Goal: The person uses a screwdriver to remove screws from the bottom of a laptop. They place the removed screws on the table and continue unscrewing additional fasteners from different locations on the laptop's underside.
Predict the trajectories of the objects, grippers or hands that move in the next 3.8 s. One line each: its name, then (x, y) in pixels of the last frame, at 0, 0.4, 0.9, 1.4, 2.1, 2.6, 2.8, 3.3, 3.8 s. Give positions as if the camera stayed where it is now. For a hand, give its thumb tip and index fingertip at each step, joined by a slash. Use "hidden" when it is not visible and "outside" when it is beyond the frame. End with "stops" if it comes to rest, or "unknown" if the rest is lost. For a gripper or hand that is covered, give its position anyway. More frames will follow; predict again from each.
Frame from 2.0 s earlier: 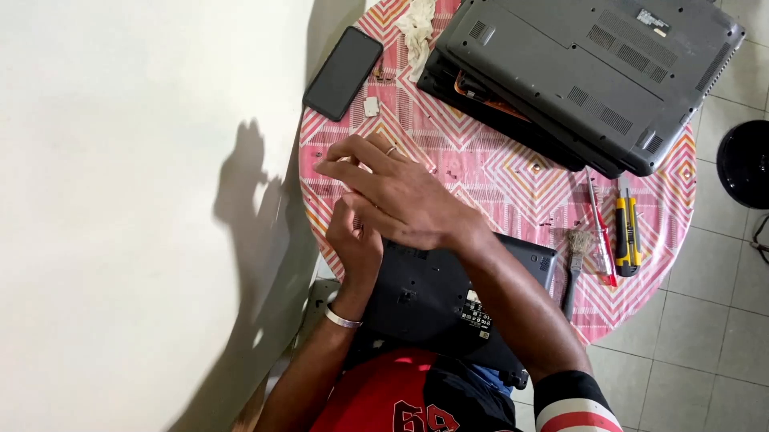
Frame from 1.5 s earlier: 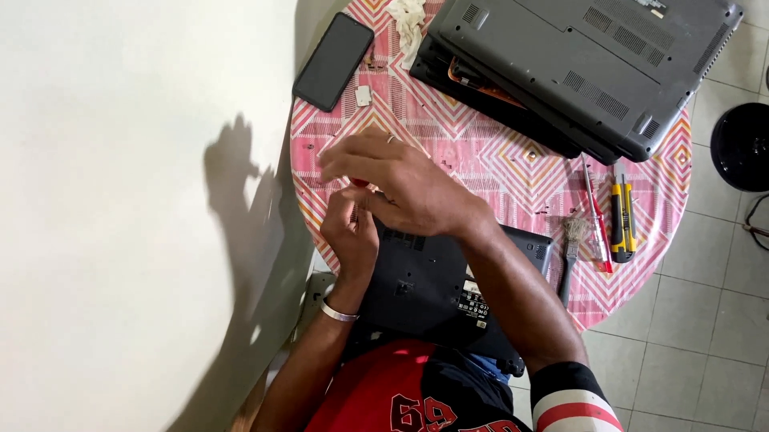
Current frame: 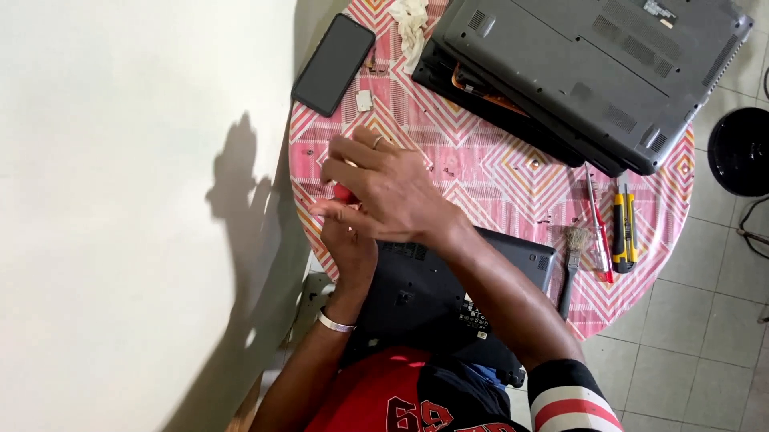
red and yellow screwdriver: (345, 196) (361, 193) (360, 190) (365, 209) (361, 192) (371, 187) (462, 200) (523, 264) (522, 267)
left hand: (362, 205)/(364, 195) (364, 200)/(367, 192) (360, 206)/(367, 200) (367, 204)/(373, 193) (369, 203)/(378, 195) (368, 208)/(371, 191) (356, 213)/(355, 193) (377, 242)/(359, 216) (375, 237)/(358, 213)
right hand: (317, 212)/(334, 184) (328, 204)/(359, 191) (336, 205)/(353, 192) (350, 201)/(339, 200) (360, 204)/(337, 182) (350, 191)/(378, 187) (481, 194)/(492, 186) (577, 258)/(560, 252) (573, 256)/(561, 250)

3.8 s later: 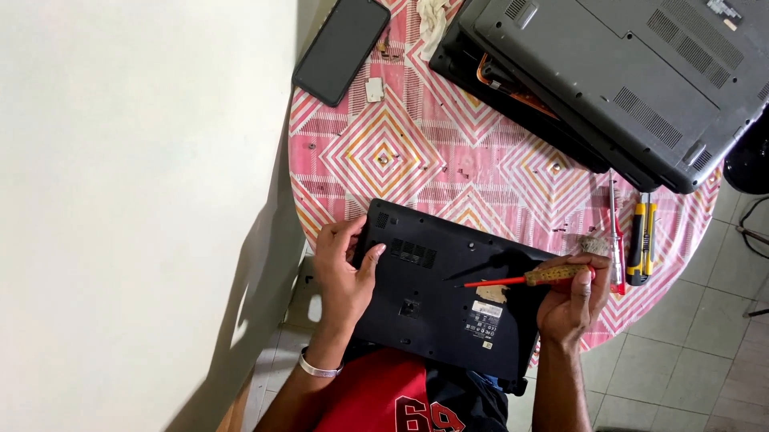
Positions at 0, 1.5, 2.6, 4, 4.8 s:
red and yellow screwdriver: (533, 277) (602, 336) (597, 332) (591, 336) (588, 329)
left hand: (380, 242)/(362, 216) (323, 193)/(326, 186) (376, 159)/(389, 150) (584, 225)/(585, 230) (600, 223)/(591, 228)
right hand: (591, 272)/(577, 262) (581, 333)/(585, 324) (584, 330)/(582, 320) (576, 335)/(578, 323) (570, 329)/(573, 319)

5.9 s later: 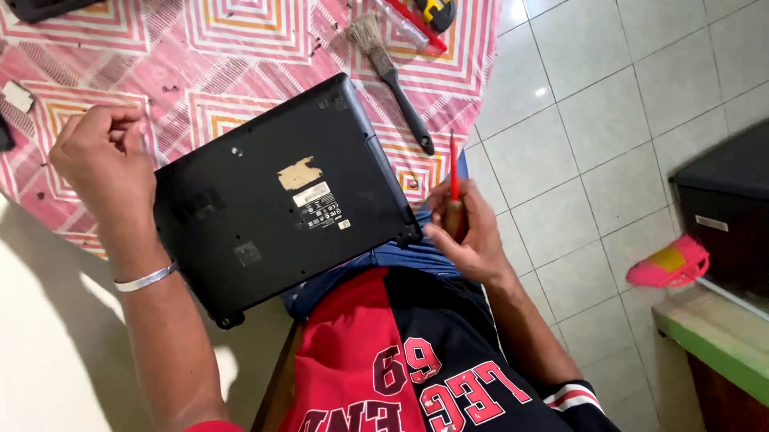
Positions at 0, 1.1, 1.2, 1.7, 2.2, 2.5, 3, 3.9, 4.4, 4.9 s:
red and yellow screwdriver: (454, 198) (435, 215) (437, 211) (432, 213) (424, 218) (425, 225) (425, 222) (439, 220) (447, 213) (455, 207)
left hand: (138, 127)/(139, 116) (224, 128)/(206, 124) (304, 163)/(276, 136) (397, 233)/(384, 185) (409, 232)/(384, 186) (413, 227)/(390, 182) (418, 226)/(417, 196) (422, 232)/(422, 199) (403, 230)/(419, 216) (401, 226)/(419, 225)
right hand: (425, 229)/(432, 198) (417, 237)/(421, 220) (416, 236)/(424, 220) (416, 233)/(422, 222) (407, 242)/(412, 226) (406, 240)/(413, 227) (412, 236)/(413, 230) (419, 238)/(424, 221) (431, 226)/(434, 215) (449, 214)/(441, 207)

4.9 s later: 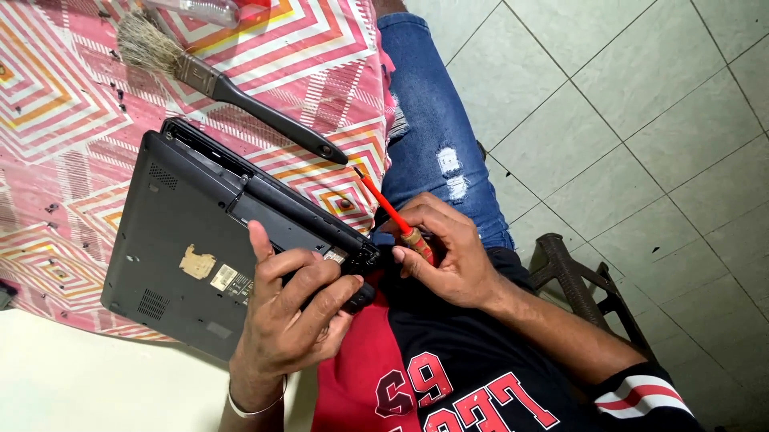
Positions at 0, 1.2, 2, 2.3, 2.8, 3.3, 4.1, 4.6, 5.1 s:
red and yellow screwdriver: (404, 227) (388, 230) (388, 241) (399, 229) (395, 236) (390, 233) (410, 234) (461, 290) (466, 313)
black laptop with torn sticker: (225, 246) (206, 254) (206, 263) (208, 261) (217, 248) (212, 252) (208, 266) (206, 264) (200, 269)
left hand: (330, 291)/(353, 281) (367, 285)/(338, 256) (380, 278)/(354, 238) (372, 293)/(346, 280) (372, 270)/(345, 266) (377, 271)/(339, 269) (361, 277)/(349, 263) (339, 293)/(358, 283) (351, 277)/(348, 279)
right hand: (393, 248)/(387, 230) (373, 261)/(374, 238) (375, 266)/(375, 245) (386, 257)/(382, 236) (381, 264)/(380, 240) (374, 261)/(376, 241) (416, 259)/(396, 211) (488, 313)/(467, 310) (487, 333)/(510, 323)

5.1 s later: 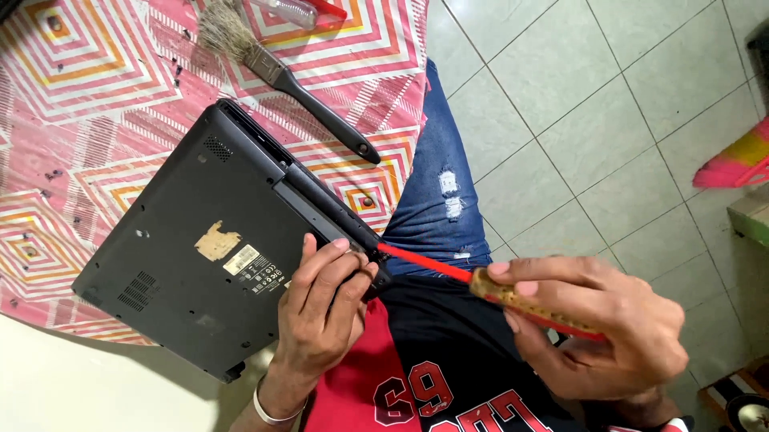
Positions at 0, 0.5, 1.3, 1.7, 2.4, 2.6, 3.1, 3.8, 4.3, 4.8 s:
red and yellow screwdriver: (493, 287) (504, 284) (469, 293) (461, 303) (408, 258) (400, 255) (387, 264) (398, 258) (419, 240) (400, 249)
black laptop with torn sticker: (228, 242) (235, 231) (230, 242) (225, 250) (214, 259) (205, 257) (194, 261) (192, 262) (219, 245) (211, 235)
left hand: (370, 266)/(368, 268) (367, 280)/(368, 284) (367, 279)/(377, 258) (381, 275)/(378, 252) (376, 272)/(362, 261) (371, 268)/(344, 259) (345, 274)/(327, 231) (332, 272)/(346, 261) (335, 298)/(349, 284) (364, 268)/(347, 251)
right hand: (509, 305)/(534, 291) (521, 311)/(585, 289) (478, 318)/(523, 300) (473, 319)/(513, 307) (380, 271)/(384, 246) (369, 269)/(377, 247) (357, 266)/(347, 243) (370, 282)/(375, 239) (406, 250)/(395, 216) (378, 268)/(375, 229)

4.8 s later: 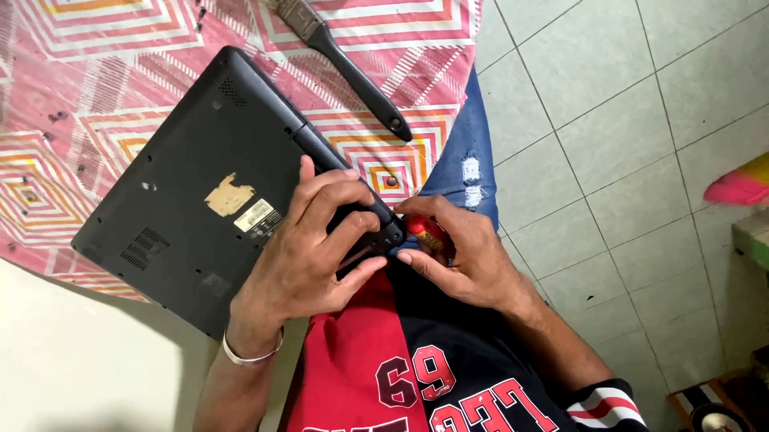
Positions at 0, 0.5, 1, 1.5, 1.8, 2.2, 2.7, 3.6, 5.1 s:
red and yellow screwdriver: (427, 235) (422, 239) (421, 238) (415, 256) (412, 255) (422, 267) (423, 250) stops
black laptop with torn sticker: (231, 200) (218, 213) (212, 220) (209, 229) (201, 240) (233, 220) (256, 215) (243, 224) (206, 243)
left hand: (387, 251)/(372, 232) (386, 260)/(351, 244) (365, 250)/(349, 252) (353, 240)/(360, 212) (322, 241)/(322, 221) (135, 286)/(142, 274) (2, 277)/outside (28, 158)/(20, 160) (377, 265)/(375, 258)
right hand: (402, 253)/(401, 211) (395, 249)/(400, 219) (393, 249)/(398, 222) (390, 251)/(368, 234) (389, 250)/(364, 234) (392, 250)/(370, 224) (396, 241)/(380, 212) (388, 244)/(367, 221) (395, 249)/(368, 231)

